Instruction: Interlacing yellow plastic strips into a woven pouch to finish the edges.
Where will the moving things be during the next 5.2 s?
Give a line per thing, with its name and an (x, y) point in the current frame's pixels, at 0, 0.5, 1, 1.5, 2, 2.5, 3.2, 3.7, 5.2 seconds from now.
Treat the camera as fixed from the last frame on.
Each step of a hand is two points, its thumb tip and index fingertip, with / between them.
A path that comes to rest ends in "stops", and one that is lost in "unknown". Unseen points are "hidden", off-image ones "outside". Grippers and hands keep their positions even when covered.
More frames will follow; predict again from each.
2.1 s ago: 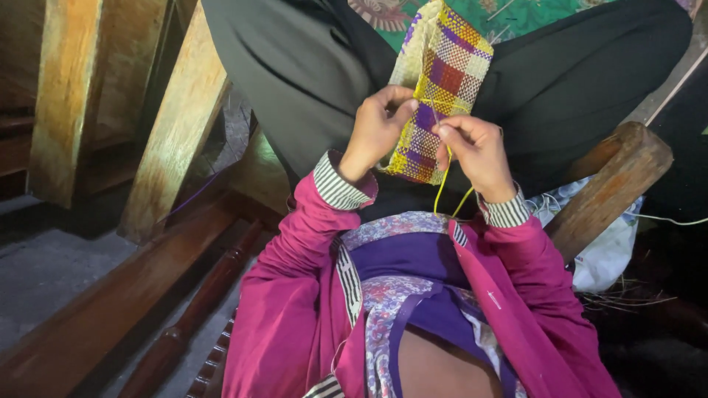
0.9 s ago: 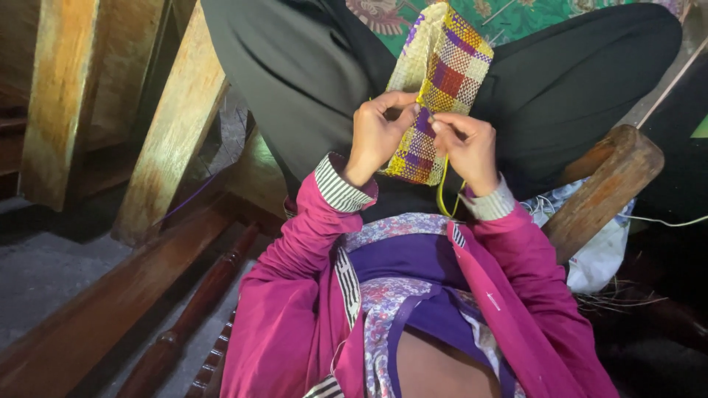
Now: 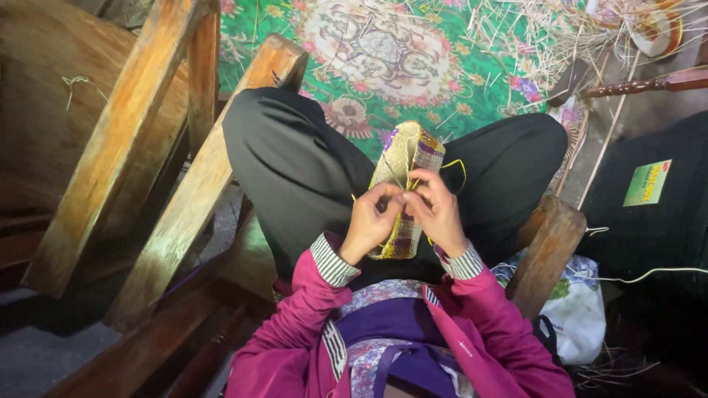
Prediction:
checkered woven pouch: (405, 182) (401, 190) (414, 184) (415, 180) (415, 177) (423, 176) (424, 179) (429, 186) (413, 176)
yellow plastic strip: (456, 166) (380, 175) (425, 216) (390, 171) (418, 154) (419, 158) (421, 155) (417, 143) (352, 150)
left hand: (402, 200)/(405, 198) (328, 136)/(338, 145) (415, 202)/(415, 195) (409, 196)/(401, 200) (418, 183)/(418, 185) (422, 190)/(422, 190) (430, 196)/(428, 197) (423, 156)/(419, 152) (385, 173)/(390, 176)
right hand: (408, 194)/(409, 176) (409, 213)/(411, 209) (433, 213)/(412, 195) (436, 215)/(413, 194) (421, 212)/(421, 204) (428, 212)/(426, 213) (434, 212)/(436, 205) (433, 222)/(430, 199) (410, 205)/(413, 203)

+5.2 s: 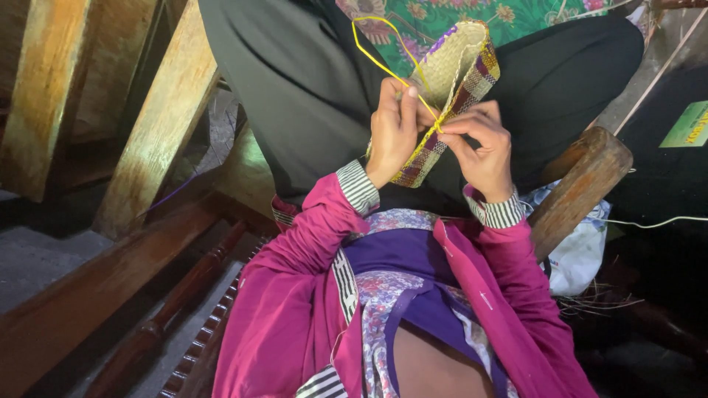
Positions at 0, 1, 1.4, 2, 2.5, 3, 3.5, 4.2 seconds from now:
checkered woven pouch: (445, 97) (442, 96) (442, 95) (432, 95) (433, 96) (432, 96) (424, 99) (424, 98)
yellow plastic strip: (371, 53) (375, 48) (361, 49) (362, 41) (356, 42) (355, 42) (364, 42) (364, 41)
left hand: (410, 90)/(414, 95) (433, 104)/(429, 116) (432, 103)/(426, 111) (415, 96)/(415, 100) (410, 95)/(407, 102) (407, 91)/(405, 94) (400, 89)/(397, 92) (401, 92)/(400, 93)
right hand: (436, 134)/(440, 133) (448, 116)/(441, 138) (441, 127)/(441, 107) (420, 113)/(419, 96) (427, 107)/(421, 99) (417, 112)/(417, 98) (420, 113)/(411, 90) (420, 116)/(416, 96)

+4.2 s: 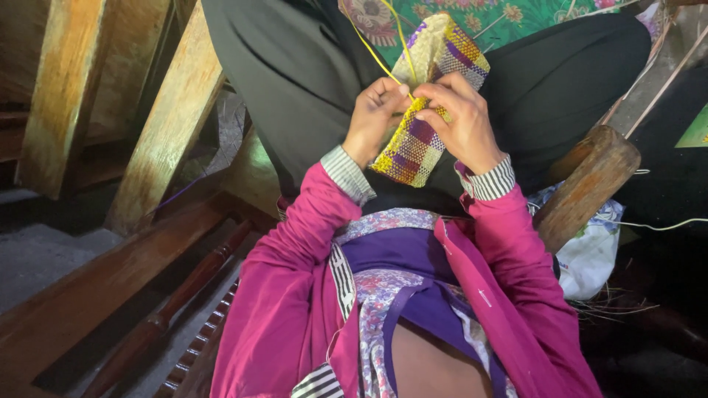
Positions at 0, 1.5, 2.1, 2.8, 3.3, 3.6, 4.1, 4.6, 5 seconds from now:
checkered woven pouch: (427, 97) (474, 121) (474, 125) (473, 122) (478, 111) (465, 96) (447, 104) stops
yellow plastic strip: (367, 42) (516, 108) (525, 116) (527, 160) (534, 173) (538, 148) (561, 134) (571, 132) (552, 141)
left hand: (404, 92)/(403, 92) (486, 166)/(486, 162) (501, 155)/(492, 159) (545, 172)/(550, 161) (545, 182)/(546, 186) (524, 157)/(556, 149) (512, 114)/(537, 97) (557, 139)/(591, 125) (509, 141)/(510, 141)
right hand: (423, 115)/(417, 95) (504, 166)/(506, 165) (491, 174)/(515, 163) (488, 171)/(494, 164) (511, 178)/(527, 140) (511, 141)/(504, 118) (498, 152)/(500, 152) (499, 150)/(498, 138) (503, 136)/(496, 117)

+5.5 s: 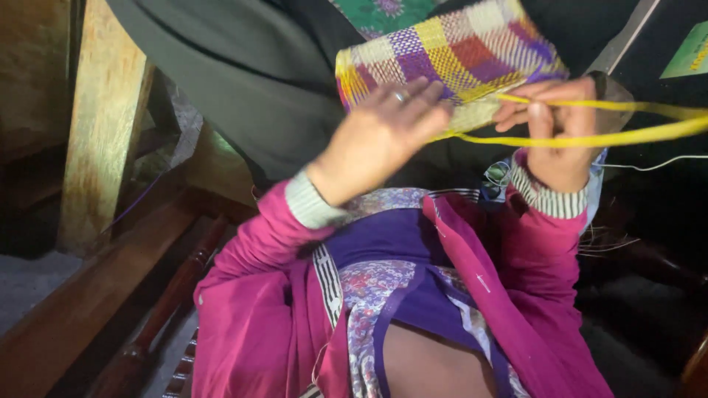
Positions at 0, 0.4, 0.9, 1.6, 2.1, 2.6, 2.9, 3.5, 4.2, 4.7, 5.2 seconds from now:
checkered woven pouch: (448, 66) (449, 73) (444, 66) (439, 64) (439, 63) (437, 64) (436, 64) (434, 65) (437, 66) (412, 89) (413, 51)
yellow plastic strip: (608, 137) (513, 207) (428, 173) (446, 219) (450, 224) (407, 209) (464, 223) (486, 239) (505, 204) (614, 123) outside
metal needle: (478, 98) (457, 105) hidden hidden hidden hidden hidden hidden hidden hidden (451, 102)
left hand: (433, 123)/(439, 103) (435, 122)/(436, 111) (440, 140)/(427, 137) (435, 128)/(427, 130) (436, 129)/(427, 133) (434, 131)/(432, 132) (434, 124)/(434, 123) (434, 124)/(431, 129) (434, 125)/(428, 129) (429, 130)/(423, 139) (434, 91)/(436, 86)
right hand: (529, 104)/(545, 96) (488, 111)/(501, 99) (481, 95)/(478, 94) (462, 107)/(457, 112) (474, 105)/(464, 110) (453, 114)/(447, 118) (455, 108)/(454, 112) (455, 109)/(454, 117) (453, 102)/(452, 108) (445, 126)/(444, 119) (466, 63)/(464, 62)

